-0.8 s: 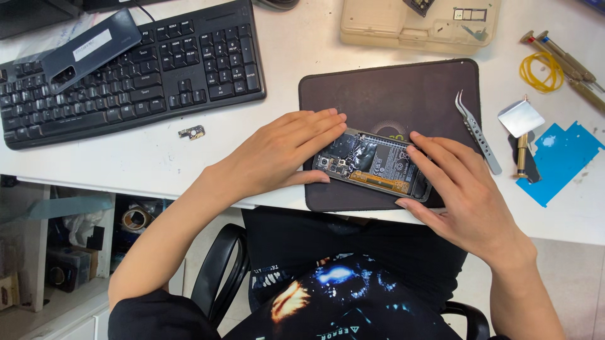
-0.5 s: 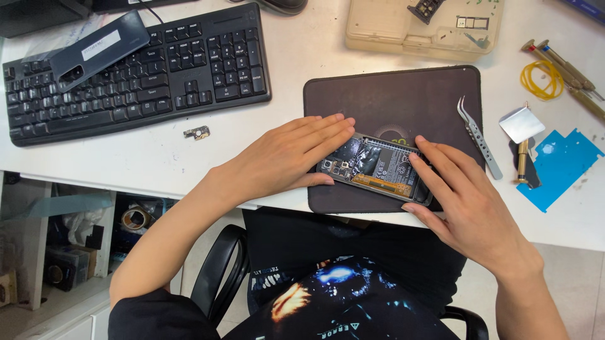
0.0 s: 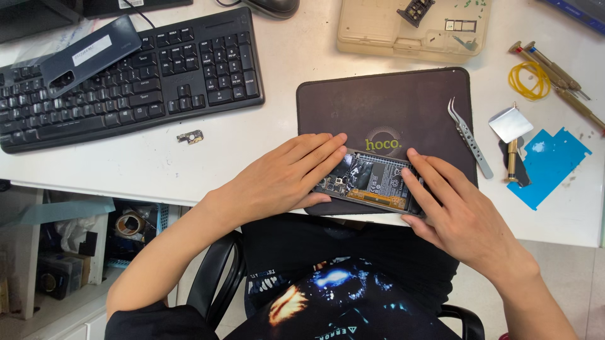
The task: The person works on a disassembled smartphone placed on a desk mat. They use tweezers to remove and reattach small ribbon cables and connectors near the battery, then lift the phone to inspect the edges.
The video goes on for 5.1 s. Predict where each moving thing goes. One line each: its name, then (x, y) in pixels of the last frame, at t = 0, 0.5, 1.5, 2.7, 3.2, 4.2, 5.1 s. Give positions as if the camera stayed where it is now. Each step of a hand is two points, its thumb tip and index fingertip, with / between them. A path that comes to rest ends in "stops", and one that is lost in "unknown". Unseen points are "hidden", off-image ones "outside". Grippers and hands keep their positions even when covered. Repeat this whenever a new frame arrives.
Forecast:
opened smartphone with exposed battery: (370, 181) (371, 184) (376, 199) (377, 206) (372, 201) (382, 197) (435, 212)
left hand: (326, 203)/(341, 147) (327, 223)/(341, 155) (343, 216)/(361, 191) (365, 217)/(371, 199) (350, 213)/(360, 193) (333, 196)/(344, 177) (387, 213)/(401, 174)
right hand: (405, 221)/(405, 169) (399, 231)/(396, 180) (419, 214)/(401, 183) (390, 210)/(387, 199) (389, 209)/(386, 197) (408, 194)/(414, 191) (490, 206)/(499, 198)

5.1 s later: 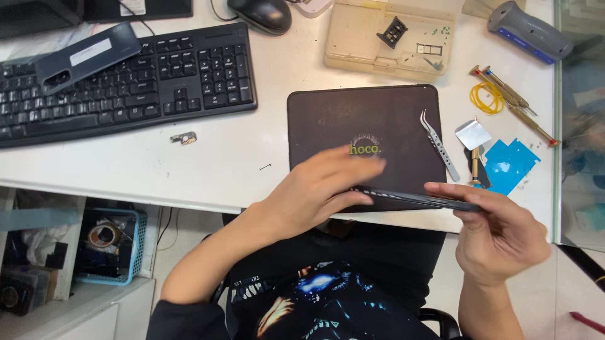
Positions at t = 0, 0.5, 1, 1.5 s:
opened smartphone with exposed battery: (414, 199) (378, 188) (381, 184) (367, 182)
left hand: (374, 201)/(385, 165) (352, 198)/(359, 178) (360, 192)/(372, 175) (333, 189)/(341, 166)
right hand: (459, 194)/(466, 187) (404, 198)/(414, 178) (400, 187)/(395, 181) (401, 180)/(399, 175)

